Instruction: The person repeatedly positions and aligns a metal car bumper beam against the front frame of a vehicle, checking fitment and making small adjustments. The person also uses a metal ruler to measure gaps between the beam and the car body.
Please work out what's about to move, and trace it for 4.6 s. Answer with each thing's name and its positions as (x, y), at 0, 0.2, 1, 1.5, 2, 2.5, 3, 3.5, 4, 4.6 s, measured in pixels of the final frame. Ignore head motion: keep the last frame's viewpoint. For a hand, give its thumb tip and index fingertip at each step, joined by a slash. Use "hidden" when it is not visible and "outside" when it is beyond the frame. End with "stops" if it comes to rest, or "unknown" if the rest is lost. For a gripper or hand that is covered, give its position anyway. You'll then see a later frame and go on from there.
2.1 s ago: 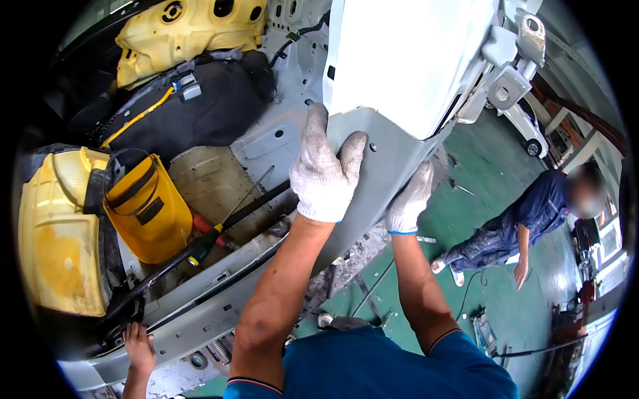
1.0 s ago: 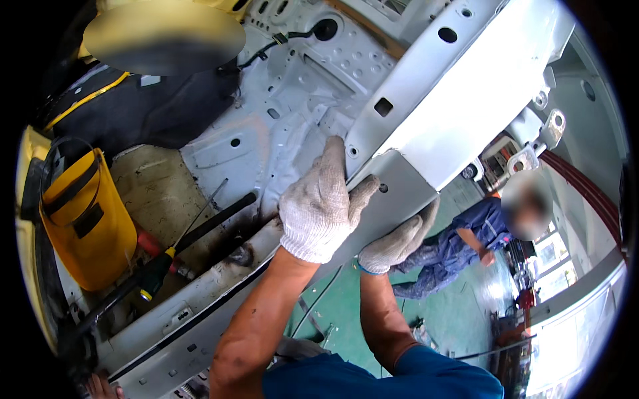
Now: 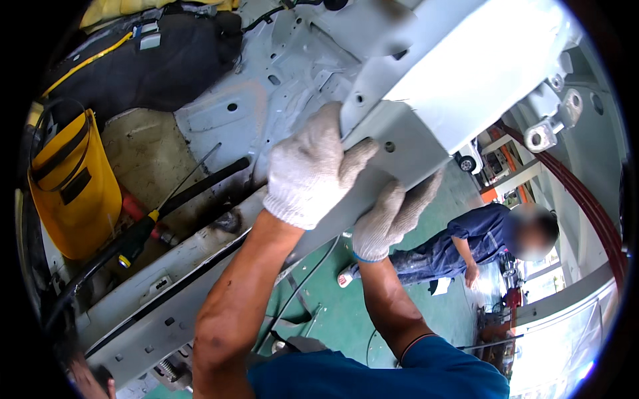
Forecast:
curved gray metal body panel: (310, 242) (317, 238) (305, 257) (234, 279) (255, 260) (244, 293) (268, 258) (268, 264) (266, 260) (263, 260)
left hand: (371, 144)/(343, 104) (366, 140)/(327, 100) (362, 138)/(323, 100) (359, 142)/(311, 92) (166, 354)/(137, 361) (134, 351)/(103, 353) (135, 329)/(108, 322) (138, 318)/(113, 320) (141, 324)/(120, 330) (145, 324)/(113, 327)
right hand: (395, 182)/(439, 162) (394, 214)/(422, 183) (331, 223)/(330, 199) (331, 198)/(335, 185) (345, 189)/(344, 181) (343, 192)/(343, 183) (362, 259)/(340, 234) (334, 209)/(336, 192) (335, 208)/(336, 194) (334, 203)/(336, 190)

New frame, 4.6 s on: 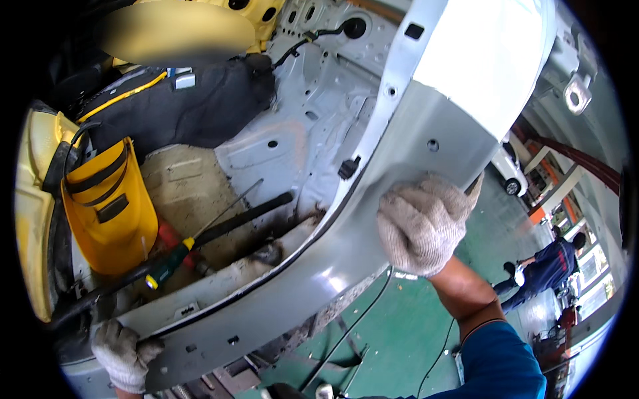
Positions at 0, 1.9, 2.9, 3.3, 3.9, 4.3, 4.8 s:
curved gray metal body panel: (305, 289) (257, 319) (266, 307) (254, 327) (265, 309) (260, 315) (264, 316)
left hand: (167, 347)/(131, 343) (162, 325)/(128, 303) (165, 324)/(138, 309) (166, 324)/(138, 309) (156, 323)/(136, 321) (146, 312)/(135, 317) (144, 312)/(132, 308)

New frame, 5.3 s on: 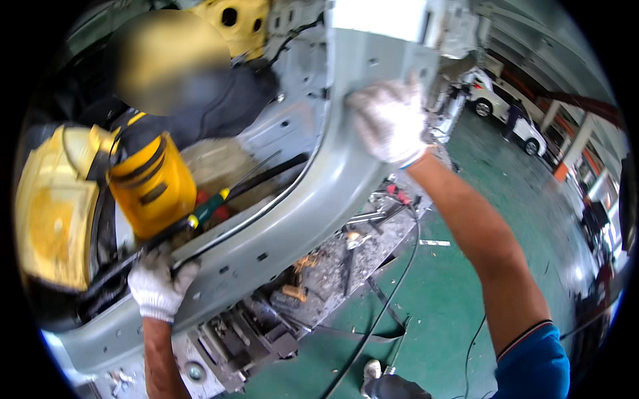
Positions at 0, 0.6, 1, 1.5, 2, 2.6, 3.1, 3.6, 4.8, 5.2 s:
curved gray metal body panel: (312, 217) (324, 213) (322, 217) (320, 210) (309, 217) (317, 221) (295, 240) (278, 242) (288, 237) (288, 239)
left hand: (202, 263)/(173, 247) (200, 260)/(177, 248) (199, 259)/(174, 252) (208, 257)/(177, 239) (214, 258)/(184, 247) (194, 260)/(170, 251) (175, 265)/(162, 246) (164, 272)/(157, 257) (171, 272)/(165, 242) (174, 275)/(158, 265)
right hand: (368, 117)/(360, 100) (367, 121)/(362, 106) (367, 125)/(367, 112) (373, 123)/(368, 107) (384, 116)/(374, 99) (359, 128)/(361, 111) (354, 123)/(353, 118) (354, 126)/(345, 121) (361, 130)/(355, 131) (365, 128)/(360, 124)

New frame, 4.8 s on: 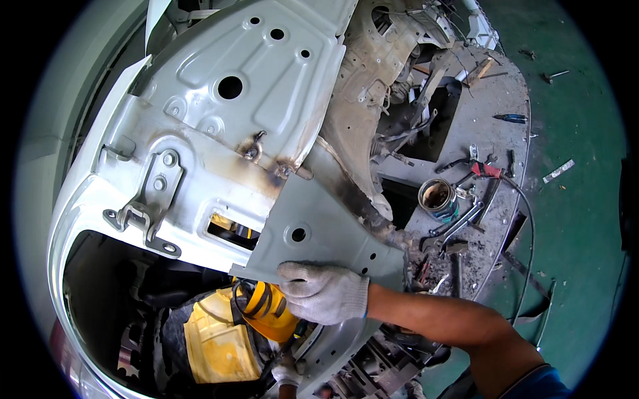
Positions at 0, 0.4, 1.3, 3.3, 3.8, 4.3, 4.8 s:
curved gray metal body panel: (347, 331) (349, 332) (347, 328) (341, 320) (326, 318) (334, 319) (348, 326)
left hand: (301, 360)/(292, 344) (305, 360)/(296, 356) (310, 360)/(299, 360) (319, 367)/(299, 363) unknown
right hand: (302, 307)/(304, 303) (301, 307)/(301, 299) (308, 305)/(301, 297) (320, 292)/(308, 290) (323, 284)/(310, 281) stops

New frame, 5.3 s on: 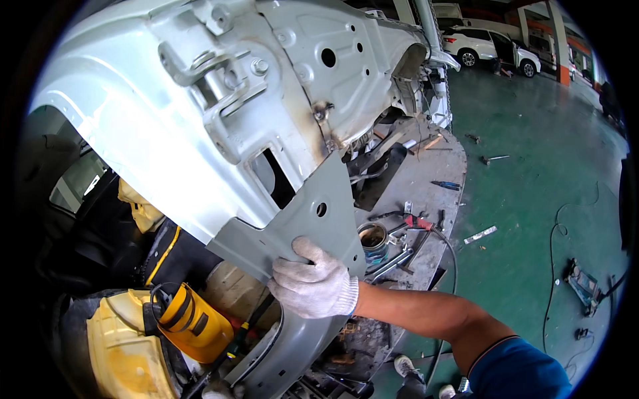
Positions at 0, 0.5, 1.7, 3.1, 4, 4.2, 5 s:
curved gray metal body panel: (300, 344) (301, 342) (308, 308) (311, 290) (321, 285) stops
left hand: (243, 384)/(225, 379) (239, 384)/(221, 374) (243, 247)/(222, 251) (253, 257)/(207, 269) (258, 246)/(200, 267) (247, 246)/(196, 264) (249, 247)/(195, 262)
right hand: (293, 290)/(278, 283) (287, 290)/(279, 283) (358, 245)/(357, 226) (349, 222)/(347, 191) (346, 206)/(339, 191) (346, 202)/(339, 193) (345, 203)/(340, 202)

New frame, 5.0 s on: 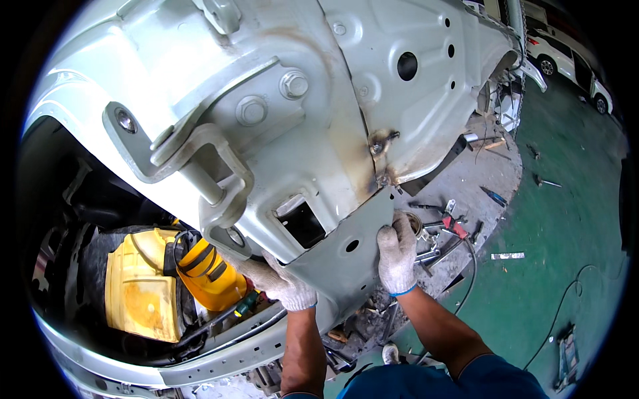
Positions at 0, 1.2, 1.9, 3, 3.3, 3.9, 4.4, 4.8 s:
curved gray metal body panel: (329, 307) (329, 306) (331, 312) (313, 332) (293, 332) (295, 317) (322, 310) (315, 312)
left hand: (272, 249)/(217, 248) (276, 244)/(214, 248) (273, 252)/(215, 253) (261, 232)/(221, 228) (276, 227)/(260, 208) (286, 222)/(266, 204) (293, 224)/(275, 206) (306, 247)/(289, 228)
right hand: (381, 230)/(378, 216) (377, 232)/(375, 219) (374, 232)/(374, 225) (302, 271)/(370, 229) (306, 256)/(372, 231) (327, 261)/(380, 240) (330, 259)/(382, 234) (334, 260)/(379, 240)

